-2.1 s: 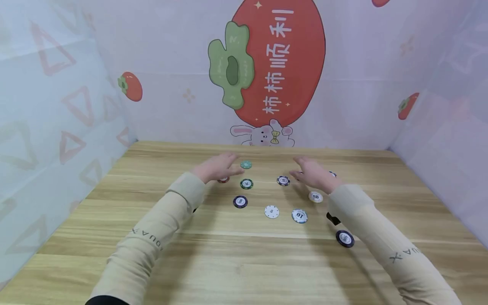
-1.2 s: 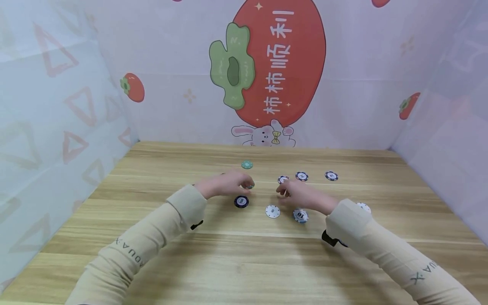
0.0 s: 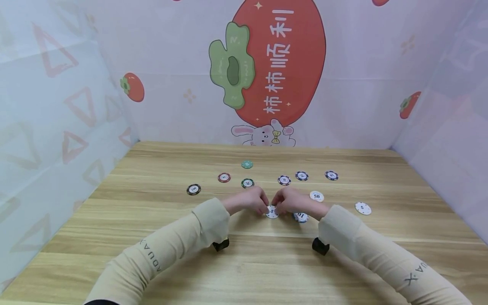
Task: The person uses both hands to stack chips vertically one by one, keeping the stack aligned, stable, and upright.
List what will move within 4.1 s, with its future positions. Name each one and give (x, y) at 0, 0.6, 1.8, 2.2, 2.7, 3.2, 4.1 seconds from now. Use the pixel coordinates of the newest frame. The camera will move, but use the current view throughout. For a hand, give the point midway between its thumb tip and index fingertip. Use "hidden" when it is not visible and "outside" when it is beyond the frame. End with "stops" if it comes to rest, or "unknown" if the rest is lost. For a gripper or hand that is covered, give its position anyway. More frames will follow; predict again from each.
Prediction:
white 5 poker chip: (271, 212) (272, 222) (270, 235) stops
blue and white 10 poker chip: (300, 217) hidden hidden hidden (300, 215) (300, 215) (287, 227)
left hand: (265, 211) (265, 222) (264, 236) stops
right hand: (271, 210) (270, 220) (270, 230) (281, 219) (293, 218) (293, 218) (285, 223)

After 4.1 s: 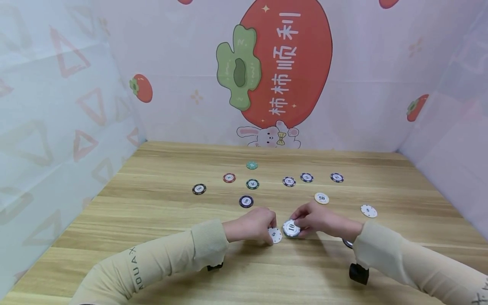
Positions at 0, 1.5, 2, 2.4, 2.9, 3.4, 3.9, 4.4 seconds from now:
blue and white 10 poker chip: (291, 228) (276, 234) stops
right hand: (290, 224) (277, 233) (279, 229) (289, 230) (315, 231) (328, 237) (337, 239) (338, 240)

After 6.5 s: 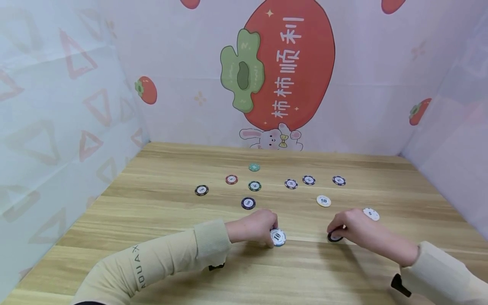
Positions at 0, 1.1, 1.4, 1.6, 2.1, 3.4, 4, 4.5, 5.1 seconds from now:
purple 500 poker chip: (335, 236) (310, 236) (304, 237) (299, 238) (289, 236) (278, 236) stops
right hand: (327, 235) (308, 232) (303, 233) (299, 235) (290, 233) (281, 233) (302, 217) (325, 209) (347, 212)

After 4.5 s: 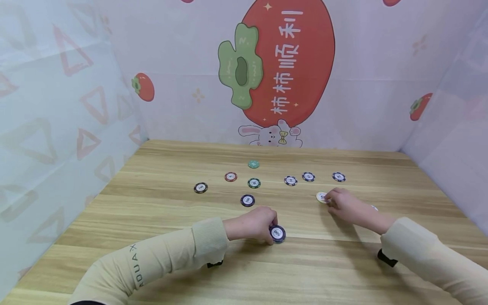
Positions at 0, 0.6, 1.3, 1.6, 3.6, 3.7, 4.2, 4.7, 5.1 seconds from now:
white 5 poker chip: (374, 208) (370, 208) (365, 208) (364, 208) (342, 217) (341, 218) (326, 222) (312, 225) (300, 226)
right hand: (324, 206) (347, 208) (358, 211) (358, 210) (336, 213) (334, 214) (322, 219) (308, 222) (297, 223)

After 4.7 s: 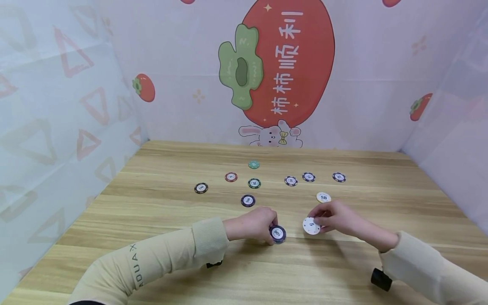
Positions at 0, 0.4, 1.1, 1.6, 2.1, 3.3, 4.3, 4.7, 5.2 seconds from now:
white 5 poker chip: (312, 225) (301, 226) (288, 230) (281, 233) stops
right hand: (308, 222) (298, 223) (286, 228) (281, 231) (278, 232) (294, 206) (310, 199) (317, 200) (317, 199)

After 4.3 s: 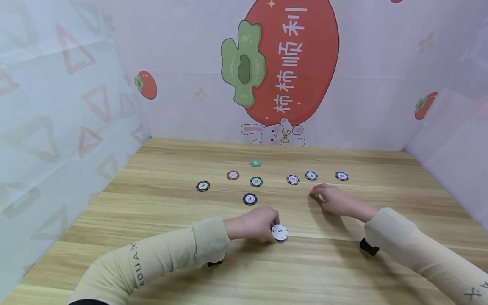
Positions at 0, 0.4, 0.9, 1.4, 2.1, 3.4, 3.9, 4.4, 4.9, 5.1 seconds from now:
cream 50 poker chip: (323, 197) (323, 198) (324, 198) (324, 199) (324, 202) (310, 218) (302, 222) (295, 226) (288, 229) (285, 230)
right hand: (313, 198) (319, 199) (320, 198) (319, 198) (319, 201) (306, 214) (299, 218) (293, 223) (287, 225) (285, 226)

